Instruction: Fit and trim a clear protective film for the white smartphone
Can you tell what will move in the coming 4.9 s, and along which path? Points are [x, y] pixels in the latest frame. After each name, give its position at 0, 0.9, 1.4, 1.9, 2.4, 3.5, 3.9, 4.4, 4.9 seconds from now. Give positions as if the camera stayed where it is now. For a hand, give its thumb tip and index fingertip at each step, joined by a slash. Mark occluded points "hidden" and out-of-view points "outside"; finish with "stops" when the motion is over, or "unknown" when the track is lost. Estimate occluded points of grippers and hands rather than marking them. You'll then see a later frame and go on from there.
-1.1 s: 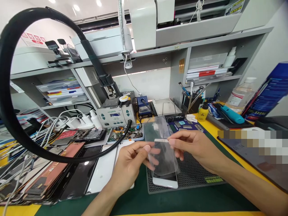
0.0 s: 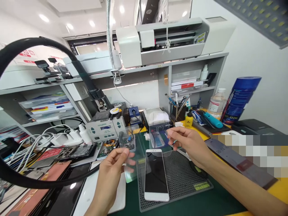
rectangular clear film sheet: [134, 155] [135, 153] [142, 150] [123, 150] [120, 153] [124, 155] stops
rounded clear protective film: [160, 133] [158, 142] [157, 153] [159, 156] [155, 173] [155, 176] [154, 176] [154, 176] [155, 178]
left hand: [132, 149]/[129, 153] [129, 149]/[131, 149] [133, 151]/[137, 150] [114, 146]/[116, 145] [111, 149]/[113, 149] [117, 153]/[116, 154] stops
right hand: [168, 130]/[167, 134] [164, 135]/[163, 139] [161, 143]/[161, 148] [161, 149]/[164, 153] [163, 170]/[168, 172] [160, 170]/[169, 174] [160, 171]/[170, 176] stops

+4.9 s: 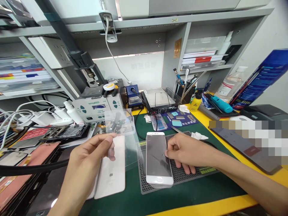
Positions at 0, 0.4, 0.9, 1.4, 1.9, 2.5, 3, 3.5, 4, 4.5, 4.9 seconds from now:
rectangular clear film sheet: [123, 139] [121, 137] [123, 140] [126, 141] [131, 148] [140, 149] [140, 152] [142, 153] [147, 152] [155, 139] [154, 139]
rounded clear protective film: [158, 162] [158, 159] [160, 138] [155, 138] [155, 143] [151, 147] [151, 150] [152, 152] [143, 155] [124, 140] [121, 137]
left hand: [113, 138]/[113, 140] [112, 137]/[113, 134] [113, 134]/[114, 133] [120, 137]/[120, 139] [125, 142]/[126, 145] [134, 151]/[138, 150] [139, 153]/[143, 155] [138, 154]/[143, 157] [135, 151]/[137, 162] [115, 137]/[117, 138] [115, 138]/[117, 130]
right hand: [165, 155]/[175, 161] [163, 152]/[173, 157] [168, 132]/[171, 137] [167, 133]/[168, 139] [166, 135]/[165, 143] [158, 145]/[161, 153] [157, 146]/[159, 153] [157, 146]/[159, 154] [160, 145]/[157, 153] [168, 130]/[167, 138] [168, 129]/[166, 140]

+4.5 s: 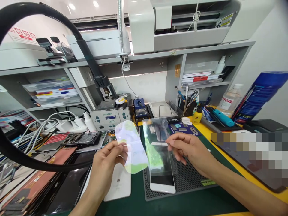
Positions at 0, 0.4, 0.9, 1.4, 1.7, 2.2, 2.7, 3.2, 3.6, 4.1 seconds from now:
rectangular clear film sheet: [158, 147] [157, 146] [162, 152] [165, 154] [155, 143] [165, 129] [165, 131] [155, 145] [150, 153] [142, 151]
rounded clear protective film: [131, 147] [129, 144] [155, 157] [158, 159] [151, 156] [137, 132] [130, 134] [153, 152] [160, 154] [165, 150]
left hand: [125, 144]/[126, 144] [125, 144]/[126, 138] [151, 145]/[155, 150] [153, 144]/[151, 150] [146, 138]/[148, 146] [132, 132]/[133, 131] [127, 131]/[123, 123] [151, 146]/[145, 153] [145, 141]/[149, 140] [135, 134]/[135, 137]
right hand: [168, 140]/[168, 147] [168, 138]/[167, 148] [169, 143]/[168, 148] [167, 146]/[167, 155] [164, 159]/[161, 163] [170, 141]/[167, 142] [169, 139]/[163, 139] [163, 149]/[156, 148] [160, 152]/[156, 151] [165, 146]/[167, 152]

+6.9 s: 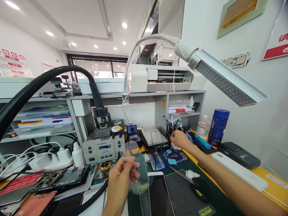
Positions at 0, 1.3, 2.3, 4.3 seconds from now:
rounded clear protective film: [137, 173] [138, 170] [135, 166] hidden
left hand: [135, 157]/[136, 161] [138, 159]/[139, 163] [131, 157]/[127, 158] unknown
right hand: [168, 137]/[170, 134] [171, 136]/[172, 136] [170, 139]/[170, 137] [175, 139]/[176, 137]

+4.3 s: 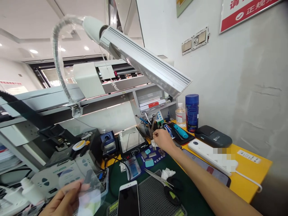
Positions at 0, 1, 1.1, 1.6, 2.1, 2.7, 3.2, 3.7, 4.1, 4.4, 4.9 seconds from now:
rounded clear protective film: hidden [90, 194] [89, 197] [96, 191] [93, 190] [84, 195] [87, 193] [89, 191] [86, 193] [87, 192] [89, 195]
small clear film piece: hidden hidden [142, 133] [141, 133] [142, 131] [109, 171] [112, 173] [91, 192] [90, 193] [92, 191] [93, 191]
right hand: [151, 137]/[153, 134] [150, 139]/[151, 135] [149, 141]/[150, 136] [149, 139]/[152, 138] [146, 131]/[149, 135] [104, 191]/[120, 193] [111, 185]/[118, 188] outside outside/[90, 210] outside/[97, 194] outside/[98, 193]

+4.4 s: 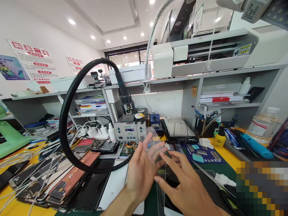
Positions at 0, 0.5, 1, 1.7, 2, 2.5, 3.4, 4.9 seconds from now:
rounded clear protective film: [154, 150] [155, 153] [155, 152] [155, 153] [156, 152] [155, 155] [157, 158] [157, 159]
small clear film piece: [158, 151] [158, 152] [158, 152] [158, 153] [158, 152] [157, 155] [160, 160] [159, 161]
left hand: [140, 141]/[151, 133] [142, 141]/[153, 134] [144, 142]/[156, 135] [145, 141]/[156, 134] [145, 141]/[156, 134] [144, 139]/[154, 134] [156, 147]/[159, 142] [161, 171]/[167, 144]
right hand: [161, 173]/[161, 155] [158, 176]/[161, 156] [159, 174]/[163, 155] [159, 175]/[164, 157] [159, 175]/[164, 156] [167, 164]/[167, 158] [167, 159]/[168, 164] [163, 182]/[162, 154]

